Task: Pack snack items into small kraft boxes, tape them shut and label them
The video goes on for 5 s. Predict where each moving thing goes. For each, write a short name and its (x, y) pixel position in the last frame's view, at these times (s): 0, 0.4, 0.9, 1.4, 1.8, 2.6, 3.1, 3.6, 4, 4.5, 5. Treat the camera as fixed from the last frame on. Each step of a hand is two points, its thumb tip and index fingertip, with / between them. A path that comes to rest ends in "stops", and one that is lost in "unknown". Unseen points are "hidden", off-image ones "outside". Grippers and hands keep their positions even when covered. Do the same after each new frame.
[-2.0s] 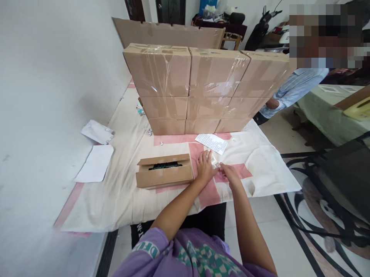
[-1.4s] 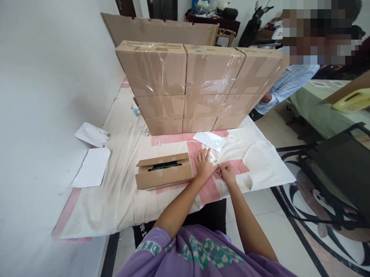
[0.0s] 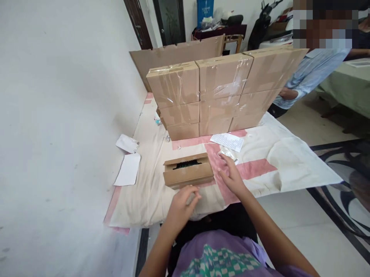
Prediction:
small kraft box: (188, 171) (186, 171) (187, 173) (187, 172) (187, 173) (185, 173) (186, 173) (190, 170) (188, 173) (191, 171) (207, 178)
strip of clear tape: hidden (193, 168) (202, 159) (202, 160) (202, 158) (204, 156) (206, 156) (203, 163) (202, 173) (223, 153) (205, 159)
left hand: (199, 197)/(200, 195) (186, 176)/(190, 172) (182, 173)/(191, 160) (184, 169)/(187, 158) (184, 162)/(189, 159) (182, 167)/(191, 157) (185, 171)/(191, 161) (183, 174)/(187, 163) (177, 176)/(183, 166) (180, 176)/(183, 166) (204, 186)/(201, 175)
right hand: (217, 170)/(218, 156) (199, 167)/(194, 155) (200, 168)/(195, 155) (200, 168)/(195, 155) (200, 168)/(195, 155) (199, 169)/(190, 161) (199, 168)/(191, 162) (192, 175)/(192, 175) (195, 185)/(193, 190) (211, 164)/(212, 169) (211, 157)/(213, 163)

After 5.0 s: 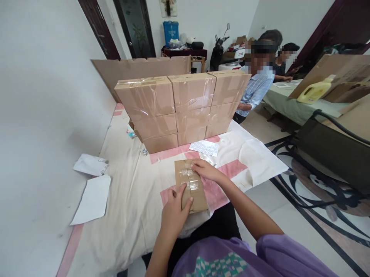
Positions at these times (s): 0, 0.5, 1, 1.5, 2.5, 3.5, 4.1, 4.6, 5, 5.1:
small kraft box: (191, 187) (191, 186) (191, 187) (190, 187) (182, 185) (169, 183) (168, 179) (163, 179) stops
sheet of label stickers: (205, 148) (205, 148) (205, 148) (205, 148) (205, 148) (204, 146) (206, 161) (195, 192) (193, 201) (193, 202)
strip of clear tape: (188, 172) (187, 172) (186, 173) (182, 174) (173, 175) stops
left hand: (189, 197)/(185, 185) (189, 196)/(185, 185) (189, 197)/(186, 185) (189, 197)/(185, 185) (171, 191)/(165, 182) (155, 178)/(149, 173) (154, 172)/(150, 169) (195, 199)/(189, 181) (194, 207)/(196, 193) (194, 208)/(196, 194)
right hand: (192, 165)/(195, 171) (189, 169)/(191, 175) (187, 170)/(190, 173) unknown

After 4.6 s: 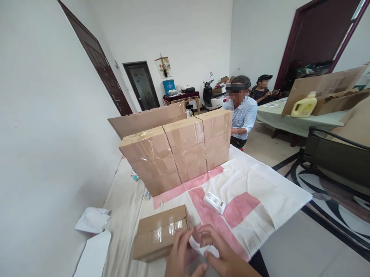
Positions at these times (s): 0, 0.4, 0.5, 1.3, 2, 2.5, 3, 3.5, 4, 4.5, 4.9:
sheet of label stickers: (202, 247) (201, 262) (202, 263) (207, 264) (203, 248) (200, 254) (210, 263) (202, 243) (200, 251) stops
left hand: (200, 261)/(192, 231) (201, 274)/(202, 250) (202, 276)/(202, 251) (193, 266)/(199, 247) (190, 266)/(197, 244) (199, 258)/(194, 242) (204, 263)/(206, 248) (194, 269)/(193, 250) (195, 276)/(194, 257) outside/(197, 260) (190, 267)/(195, 260)
right hand: (206, 252)/(198, 234) (203, 273)/(193, 250) (204, 273)/(193, 249) (207, 270)/(196, 243) outside/(190, 239) (208, 269)/(196, 237) (215, 263)/(204, 238) outside/(197, 246) outside/(199, 249) (210, 275)/(197, 254) (216, 271)/(203, 249)

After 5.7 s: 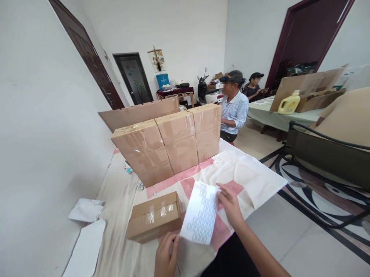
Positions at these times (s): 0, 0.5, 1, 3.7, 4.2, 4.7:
sheet of label stickers: (200, 213) (216, 178) (201, 174) stops
small white label sticker: (176, 239) (183, 252) (183, 253) (186, 256) (189, 227) (193, 201)
left hand: (177, 239)/(180, 243) (180, 252)/(183, 260) (179, 251)/(182, 261) unknown
right hand: (218, 193)/(216, 186) (230, 188)/(232, 182) (219, 183)/(217, 182) (183, 252)/(186, 253) (182, 257)/(184, 257) (196, 200)/(193, 206)

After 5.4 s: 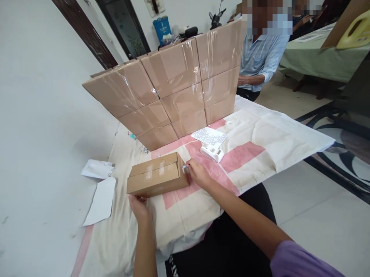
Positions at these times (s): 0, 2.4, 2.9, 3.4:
right hand: (188, 165)/(186, 168) (187, 170)/(186, 172) stops

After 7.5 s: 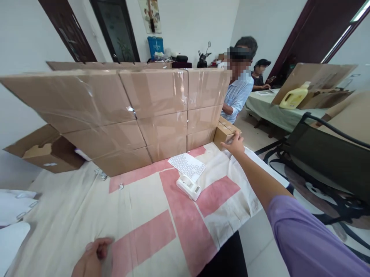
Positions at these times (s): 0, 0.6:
small kraft box: (227, 135) (202, 145)
right hand: (222, 144)/(236, 132) (155, 155)/(157, 147)

